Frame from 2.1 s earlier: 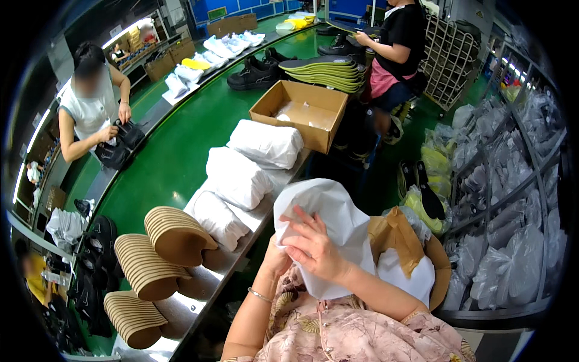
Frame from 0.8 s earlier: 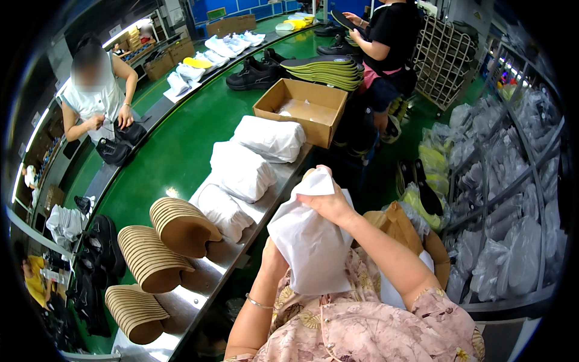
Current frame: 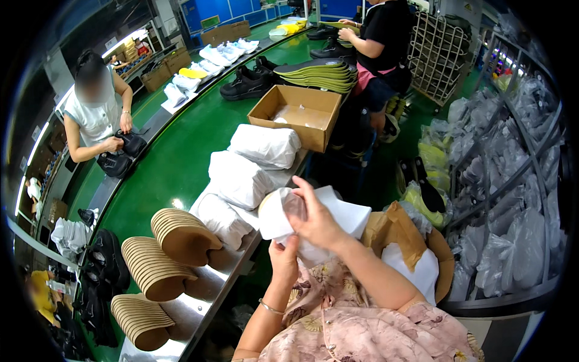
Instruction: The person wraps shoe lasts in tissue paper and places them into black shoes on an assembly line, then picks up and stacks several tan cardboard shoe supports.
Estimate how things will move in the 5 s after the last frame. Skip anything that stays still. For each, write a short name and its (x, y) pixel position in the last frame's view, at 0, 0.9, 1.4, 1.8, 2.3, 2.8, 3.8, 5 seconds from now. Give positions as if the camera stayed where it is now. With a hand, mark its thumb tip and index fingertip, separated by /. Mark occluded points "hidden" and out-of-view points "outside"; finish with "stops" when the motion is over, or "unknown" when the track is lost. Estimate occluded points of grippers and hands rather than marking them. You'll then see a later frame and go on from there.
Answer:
white tissue-wrapped shoe form: (303, 220) (296, 223) (284, 209) (265, 207) (256, 209) (264, 216) (294, 242) (270, 93)
left hand: (289, 235)/(285, 222) (274, 215)/(301, 207) (273, 212)/(295, 199) (278, 224)/(278, 196) (227, 225)/(281, 189) (238, 225)/(268, 202) (238, 208)/(251, 201) (241, 83)/(241, 86)
right hand: (287, 216)/(300, 181) (318, 200)/(313, 202) (320, 225)/(328, 208) (311, 226)/(308, 214) (294, 235)/(282, 207) (300, 231)/(303, 224) (316, 264)/(339, 233) (275, 98)/(289, 93)

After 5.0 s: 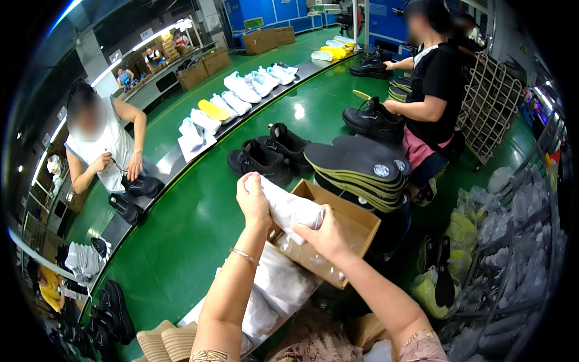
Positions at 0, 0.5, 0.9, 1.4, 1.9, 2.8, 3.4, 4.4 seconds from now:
white tissue-wrapped shoe form: (289, 208) (301, 131) (288, 144) (289, 153) (285, 148) (268, 156) stops
white tissue-wrapped shoe form: (237, 333) (237, 333) (237, 333) (237, 333) (237, 333) (237, 333) (230, 326) (221, 283)
left hand: (257, 175)/(258, 174) (265, 133)/(259, 136) (282, 140)/(276, 141) (279, 141)/(280, 146) (278, 144)/(273, 144) (230, 318)/(218, 310) (231, 343)/(243, 341) (201, 266)/(214, 260)
right hand: (293, 225)/(315, 209) (310, 141)/(325, 130) (298, 147)/(298, 137) (292, 161)/(297, 151) (288, 149)/(292, 142) (263, 337)/(259, 321) (245, 350)/(252, 326) (247, 304)/(255, 276)

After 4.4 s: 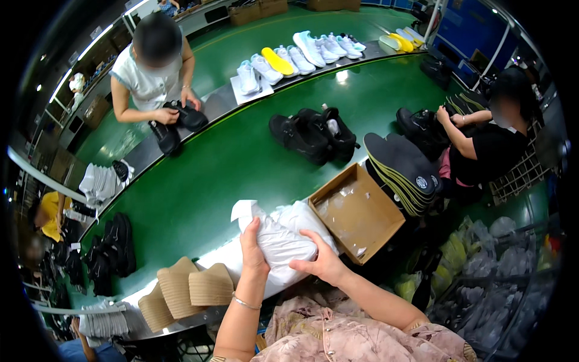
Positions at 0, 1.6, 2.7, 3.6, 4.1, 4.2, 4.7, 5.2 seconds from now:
white tissue-wrapped shoe form: (276, 240) (302, 143) hidden (286, 134) stops
tan cardboard shoe support: hidden hidden hidden hidden (207, 299) (207, 299) (217, 307) (295, 331)
left hand: (256, 220)/(266, 214) (291, 134)/(291, 134) (311, 113)/(297, 103) (243, 322)/(242, 310) (210, 279)/(214, 269) (211, 280)/(214, 272) (212, 281)/(214, 272) (267, 332)/(269, 313)
right hand: (291, 261)/(299, 237) (298, 149)/(301, 144) (373, 200)/(371, 191) (256, 308)/(254, 305) (218, 285)/(217, 285) (218, 287)/(218, 288) (230, 305)/(231, 306) (328, 325)/(329, 325)

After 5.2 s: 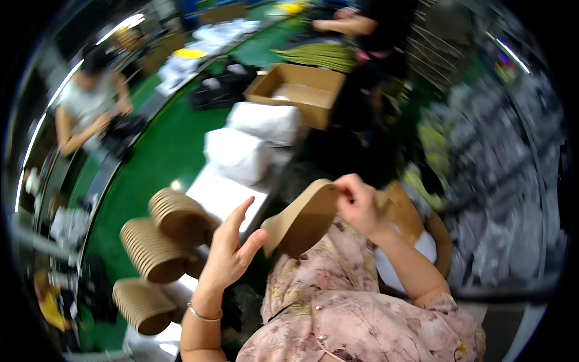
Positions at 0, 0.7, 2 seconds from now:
tan cardboard shoe support: (303, 220) (336, 244) (140, 343)
stack of tan cardboard shoe supports: (181, 217) (181, 217) (179, 204)
left hand: (261, 229)/(250, 201) (331, 249)/(333, 224) (129, 353)/(131, 332)
right hand: (338, 193)/(338, 188) (328, 208)/(328, 202) (200, 183)/(175, 171)

